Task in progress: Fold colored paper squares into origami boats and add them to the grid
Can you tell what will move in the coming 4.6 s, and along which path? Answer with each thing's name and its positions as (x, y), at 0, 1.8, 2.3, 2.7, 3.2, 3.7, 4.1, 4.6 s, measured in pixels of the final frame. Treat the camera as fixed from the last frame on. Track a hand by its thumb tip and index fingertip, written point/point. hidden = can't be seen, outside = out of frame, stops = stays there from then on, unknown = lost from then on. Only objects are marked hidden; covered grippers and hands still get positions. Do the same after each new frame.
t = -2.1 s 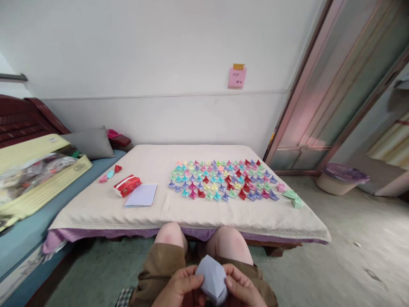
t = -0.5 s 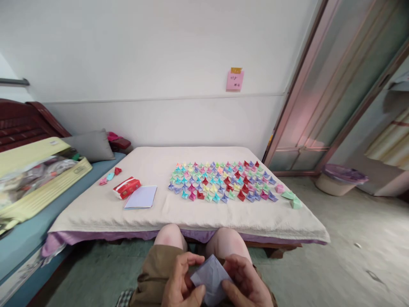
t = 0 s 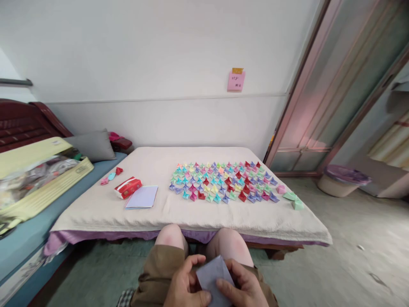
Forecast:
folded lavender origami paper: (215, 281) hidden hidden hidden (210, 173) (208, 180) (209, 180) (211, 176)
right hand: (218, 279)/(215, 276) (235, 246)/(231, 244) (240, 249)/(235, 235) unknown

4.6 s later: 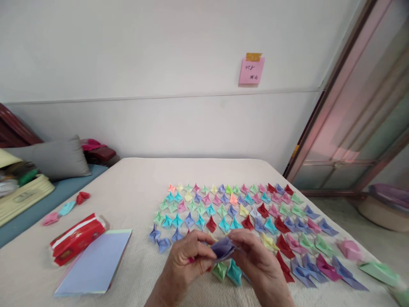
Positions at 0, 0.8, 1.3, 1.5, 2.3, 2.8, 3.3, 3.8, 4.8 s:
folded lavender origami paper: (222, 250) (221, 251) (224, 257) (225, 259) (219, 248) (220, 248) (219, 243) (217, 241) (223, 246)
left hand: (213, 259)/(219, 263) (212, 256)/(215, 264) (212, 261)/(216, 251) (219, 268)/(220, 257) (211, 248)/(215, 247) (206, 250)/(214, 255) (211, 247)/(210, 253) (214, 247)/(206, 248) (218, 256)/(216, 253)
right hand: (233, 249)/(232, 242) (234, 250)/(230, 254) (225, 258)/(224, 262) (225, 257)/(227, 267) (230, 250)/(226, 245) (234, 252)/(228, 257) (233, 258)/(224, 262) (232, 255)/(226, 251) (226, 246)/(230, 259)

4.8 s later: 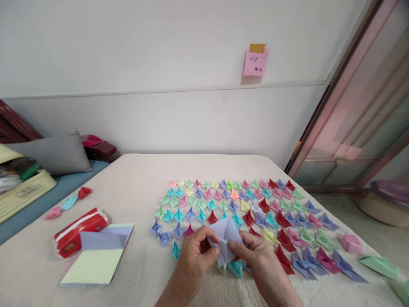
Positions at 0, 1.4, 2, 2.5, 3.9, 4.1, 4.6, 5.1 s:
folded lavender origami paper: (225, 239) (225, 246) (222, 248) (222, 250) (215, 239) stops
left hand: (219, 249)/(218, 246) (211, 236)/(208, 244) (209, 231)/(198, 227) (209, 230)/(204, 228) (216, 238)/(211, 230) (216, 245)/(213, 244) (213, 240)/(213, 243) (218, 244)/(217, 238)
right hand: (227, 239)/(231, 252) (220, 242)/(218, 249) (216, 245)/(215, 251) (216, 247)/(216, 252) (218, 248)/(218, 239) (225, 241)/(227, 228) (226, 241)/(223, 250) (223, 249)/(217, 240)

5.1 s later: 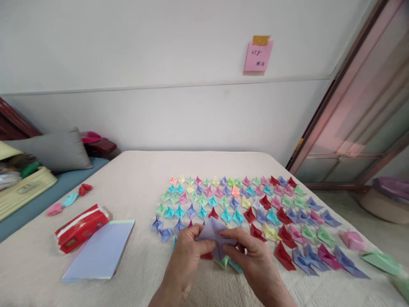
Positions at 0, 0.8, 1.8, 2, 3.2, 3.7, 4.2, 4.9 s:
folded lavender origami paper: (215, 236) (218, 232) (220, 236) (221, 236) (213, 242) (217, 240) (221, 249) (224, 240)
left hand: (219, 240)/(219, 235) (220, 240)/(223, 233) (216, 239)/(219, 240) (217, 240)/(220, 241) (222, 244)/(222, 245) (219, 241)/(213, 246) (216, 234)/(213, 248) (223, 233)/(218, 247)
right hand: (225, 245)/(219, 236) (227, 241)/(228, 236) (229, 239)/(231, 242) (230, 239)/(232, 240) (225, 242)/(219, 247) (227, 243)/(222, 251) (229, 241)/(230, 256) (227, 234)/(231, 247)

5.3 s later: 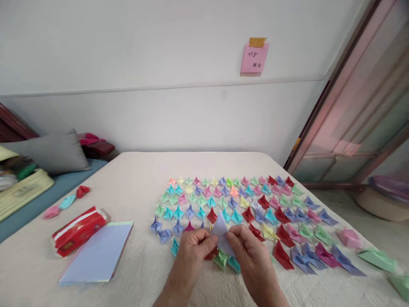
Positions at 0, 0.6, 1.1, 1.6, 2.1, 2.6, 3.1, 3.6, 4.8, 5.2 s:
folded lavender origami paper: (222, 235) (222, 230) (221, 232) (223, 235) (227, 252) (221, 252) (219, 248) (218, 243) (222, 247) (220, 247)
left hand: (219, 233)/(215, 251) (220, 235)/(214, 252) (216, 235)/(215, 248) (218, 236)/(210, 255) (228, 250)/(226, 242) (218, 244)/(218, 247) (220, 244)/(218, 245) (214, 240)/(212, 239) (217, 244)/(213, 246) (222, 250)/(217, 241)
right hand: (228, 231)/(228, 243) (230, 235)/(230, 233) (228, 237)/(233, 245) (228, 236)/(230, 244) (227, 249)/(227, 254) (227, 245)/(232, 256) (222, 241)/(230, 251) (220, 237)/(230, 241) (226, 239)/(229, 247) (224, 239)/(227, 244)

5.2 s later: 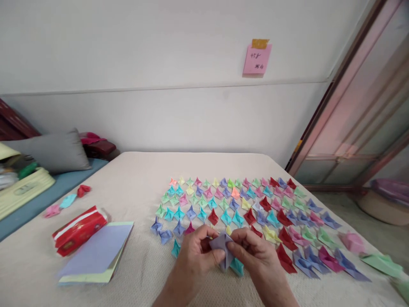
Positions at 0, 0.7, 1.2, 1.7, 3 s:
folded lavender origami paper: (222, 249) (222, 246) (223, 248) (223, 246) (227, 238)
left hand: (225, 253)/(219, 243) (219, 242)/(220, 238) (216, 243)/(216, 249) (213, 246)/(216, 247) (221, 247)/(221, 254)
right hand: (227, 241)/(230, 246) (227, 245)/(226, 242) (228, 252)/(226, 254) (228, 251)/(222, 253) (223, 241)/(227, 250)

